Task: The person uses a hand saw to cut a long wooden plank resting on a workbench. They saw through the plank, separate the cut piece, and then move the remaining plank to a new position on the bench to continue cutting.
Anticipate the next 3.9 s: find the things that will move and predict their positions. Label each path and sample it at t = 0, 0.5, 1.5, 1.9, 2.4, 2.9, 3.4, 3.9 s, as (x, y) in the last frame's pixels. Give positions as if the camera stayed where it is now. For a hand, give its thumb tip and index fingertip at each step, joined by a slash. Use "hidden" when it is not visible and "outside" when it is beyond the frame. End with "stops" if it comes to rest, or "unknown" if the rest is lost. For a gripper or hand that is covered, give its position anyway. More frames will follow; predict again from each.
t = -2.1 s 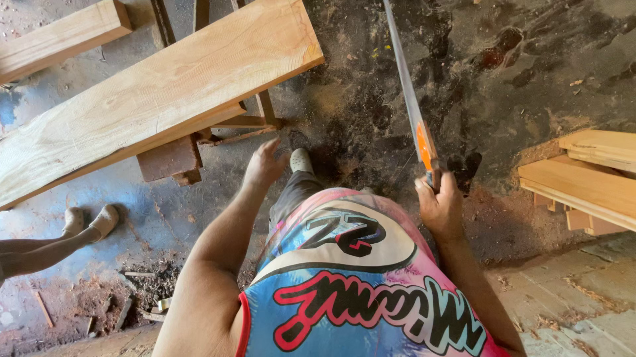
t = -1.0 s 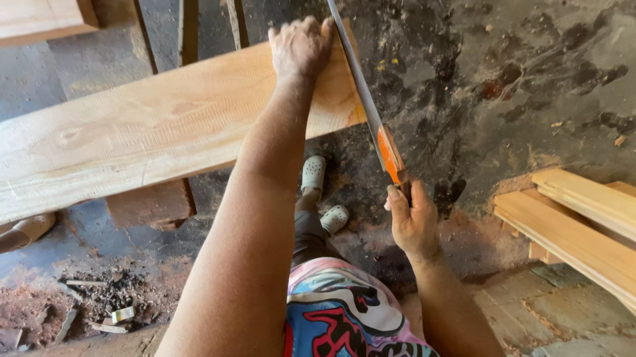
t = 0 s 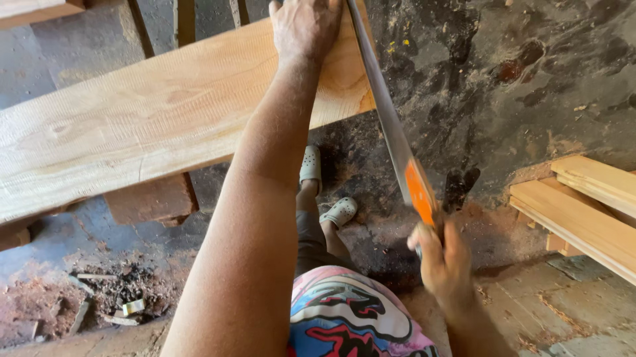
hand saw with orange handle: (388, 117) (372, 24) (372, 25) (386, 81) (392, 128) (398, 125) (391, 102) (392, 68)
long wide wooden plank: (154, 115) (147, 131) (154, 113) (143, 112) (146, 113) (150, 114) (150, 110) (147, 109)
left hand: outside/(322, 2) (325, 5)/(323, 2) (324, 109)/(332, 58) (309, 94)/(329, 48) (309, 93)/(328, 45) (311, 95)/(334, 45) (313, 91)/(338, 41) (315, 88)/(341, 37)
right hand: (426, 228)/(421, 230) (396, 94)/(393, 96) (387, 93)/(388, 95) (408, 166)/(408, 169) (413, 219)/(414, 213) (420, 224)/(421, 213) (404, 194)/(406, 187) (405, 145)/(404, 144)

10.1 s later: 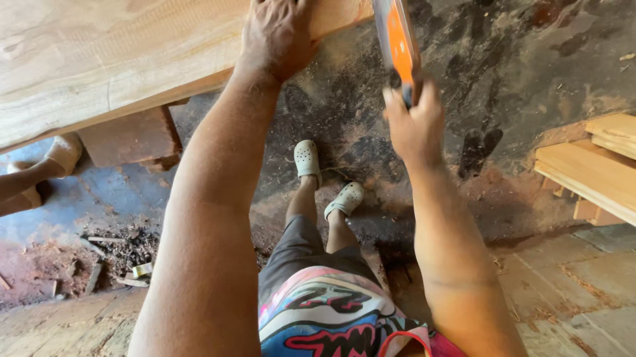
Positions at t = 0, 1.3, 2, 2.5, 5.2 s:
hand saw with orange handle: (392, 25) (397, 89) (387, 19) (397, 64) (403, 78)
right hand: (387, 101)/(399, 91) (407, 184)/(417, 172) (395, 104)/(406, 96) (406, 160)/(417, 152) (409, 164)/(419, 150)

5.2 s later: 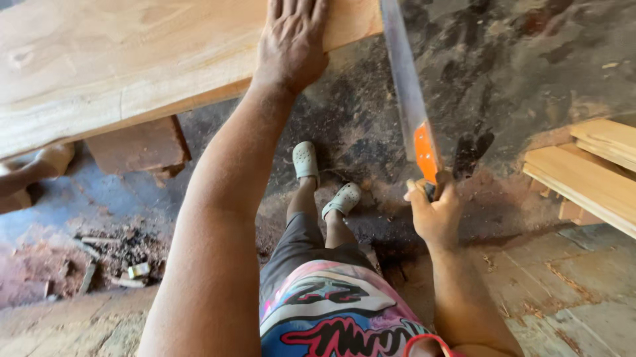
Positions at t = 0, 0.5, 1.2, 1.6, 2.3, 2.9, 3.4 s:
hand saw with orange handle: (407, 87) (403, 101) (400, 32) (399, 72) (398, 52) (394, 57) (406, 65)
long wide wooden plank: (134, 55) (130, 53) (122, 57) (123, 46) (125, 59) (125, 69) (123, 55)
left hand: (309, 36)/outside (303, 31)/outside (305, 27)/outside (298, 21)/outside (304, 34)/outside stops
right hand: (409, 171)/(419, 157) (408, 194)/(418, 189) (400, 110)/(413, 96) (404, 178)/(414, 170) (407, 153)/(415, 141) (407, 161)/(410, 152) (413, 175)/(425, 170)

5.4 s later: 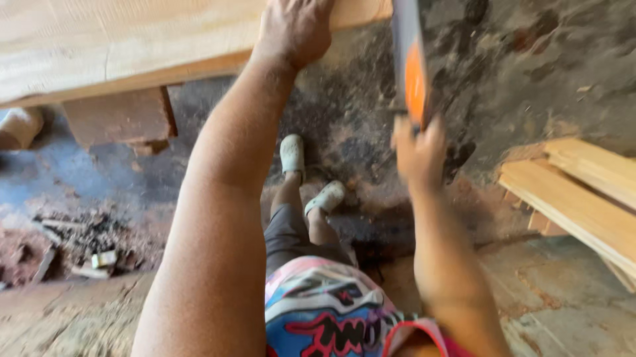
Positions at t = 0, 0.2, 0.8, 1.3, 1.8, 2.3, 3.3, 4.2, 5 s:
hand saw with orange handle: (408, 42) (408, 108) (408, 97) (409, 89) (412, 74) (411, 45) outside (419, 76) (418, 14)
long wide wooden plank: hidden hidden (120, 41) (119, 39) (129, 29) (127, 33) (135, 51) (144, 52) (137, 48)
right hand: (401, 124)/(412, 116) (403, 203)/(410, 194) (410, 202)/(421, 185) (408, 195)/(419, 174) (409, 179)/(420, 164) (409, 138)/(416, 139) (409, 73)/(416, 66) (418, 168)/(426, 155) (405, 99)/(412, 94)

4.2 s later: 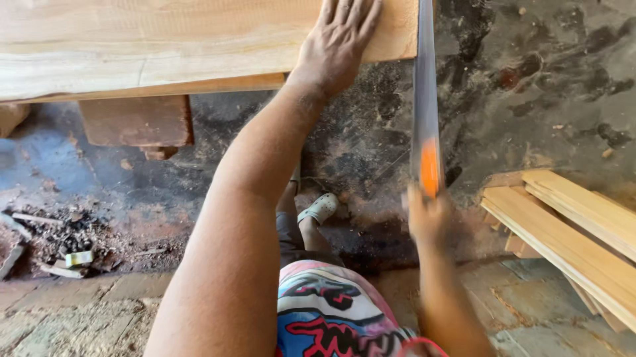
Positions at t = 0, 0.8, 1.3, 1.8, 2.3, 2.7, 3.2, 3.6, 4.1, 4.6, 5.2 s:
hand saw with orange handle: (425, 94) (432, 35) (428, 2) (433, 24) (440, 24) (439, 58) (475, 67) (459, 68) (459, 1) (445, 76) (437, 88)
long wide wooden plank: (149, 42) (142, 37) (132, 33) (143, 33) (168, 45) (185, 21) (199, 6) (202, 4) (197, 34) outside outside
left hand: (341, 35)/outside (346, 39)/outside (339, 42)/outside (344, 48)/outside (301, 59)/outside (271, 48)/outside (272, 64)/(237, 2) (280, 55)/outside (319, 68)/outside (359, 27)/outside (355, 29)/outside
right hand: (416, 183)/(424, 171) (411, 115)/(417, 111) (415, 91)/(422, 85) (419, 121)/(426, 117) (427, 141)/(433, 134) (425, 166)/(428, 162) (435, 181)/(441, 170) (434, 180)/(439, 170) (473, 124)/(460, 122) (451, 190)/(446, 183) (449, 204)/(438, 201)

